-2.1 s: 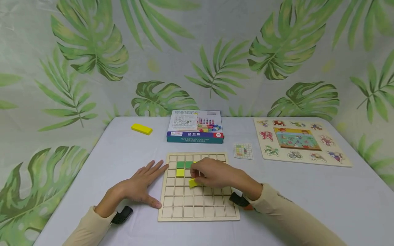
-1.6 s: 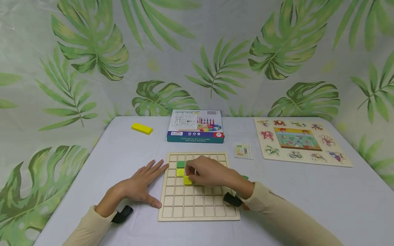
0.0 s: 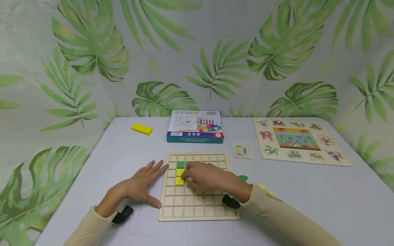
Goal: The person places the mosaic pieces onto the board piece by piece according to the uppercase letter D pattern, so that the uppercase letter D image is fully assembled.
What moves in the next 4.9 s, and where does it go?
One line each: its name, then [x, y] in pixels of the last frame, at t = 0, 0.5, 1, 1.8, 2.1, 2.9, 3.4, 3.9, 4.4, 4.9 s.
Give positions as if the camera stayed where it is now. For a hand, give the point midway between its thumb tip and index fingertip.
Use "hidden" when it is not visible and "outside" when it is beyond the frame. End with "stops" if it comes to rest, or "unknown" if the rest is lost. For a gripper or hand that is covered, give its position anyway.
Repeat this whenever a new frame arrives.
yellow square tile: [262, 187] [262, 187] [262, 187] [262, 187] [260, 189] [255, 186] [236, 182] [211, 180] [188, 187] [183, 186]
right hand: [187, 181] [210, 178] [238, 181] [260, 190] [260, 191] [255, 186] [238, 183] [213, 179] [192, 183] [186, 182]

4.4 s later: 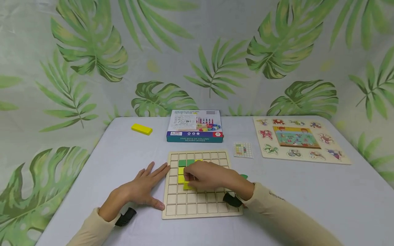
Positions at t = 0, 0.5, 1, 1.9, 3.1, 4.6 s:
yellow square tile: [188, 187] [183, 186] [181, 187] stops
orange square tile: hidden hidden hidden hidden [247, 203] [237, 192]
right hand: [191, 183] [186, 181] [184, 183] [188, 192] [243, 198] [237, 193]

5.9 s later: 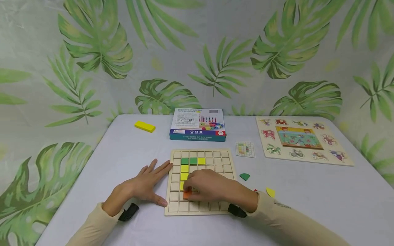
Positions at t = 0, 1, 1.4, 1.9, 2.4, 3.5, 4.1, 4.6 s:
right hand: [189, 195] [186, 197] [187, 198] [190, 196] [220, 194] [268, 190] stops

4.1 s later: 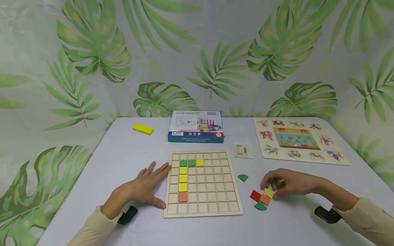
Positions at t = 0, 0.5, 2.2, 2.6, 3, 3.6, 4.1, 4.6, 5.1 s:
orange square tile: [265, 200] [265, 200] [264, 199] [264, 198] [264, 190] [236, 186] [210, 186] [196, 191] [193, 196]
right hand: [269, 191] [268, 191] [265, 195] [265, 196] [265, 192] [238, 183] [213, 183] [199, 187] [195, 193]

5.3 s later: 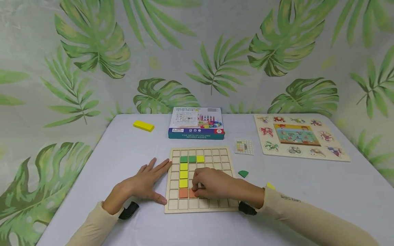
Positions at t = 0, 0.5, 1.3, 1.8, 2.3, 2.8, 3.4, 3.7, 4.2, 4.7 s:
yellow quarter-circle tile: [270, 186] hidden hidden [271, 188] [272, 184] [268, 177] [250, 173] [236, 175] [221, 180] [208, 185]
right hand: [197, 193] [212, 189] [255, 187] [269, 190] [271, 187] [266, 180] [246, 176] [235, 176] [220, 176] [210, 181]

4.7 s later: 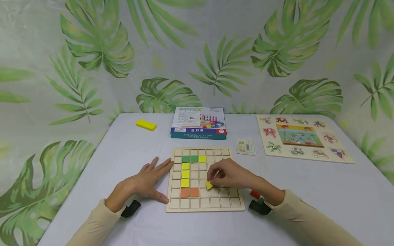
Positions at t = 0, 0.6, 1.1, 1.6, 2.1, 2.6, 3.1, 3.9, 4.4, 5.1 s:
yellow quarter-circle tile: [209, 185] [205, 189] stops
green quarter-circle tile: [262, 203] [262, 203] [262, 203] [262, 203] [262, 203] [262, 203] [262, 203] [263, 203] [262, 201] [247, 191]
right hand: [212, 181] [208, 188] [208, 192] [207, 190] [206, 192] [208, 189] [245, 190] [263, 204] [262, 200] [248, 192]

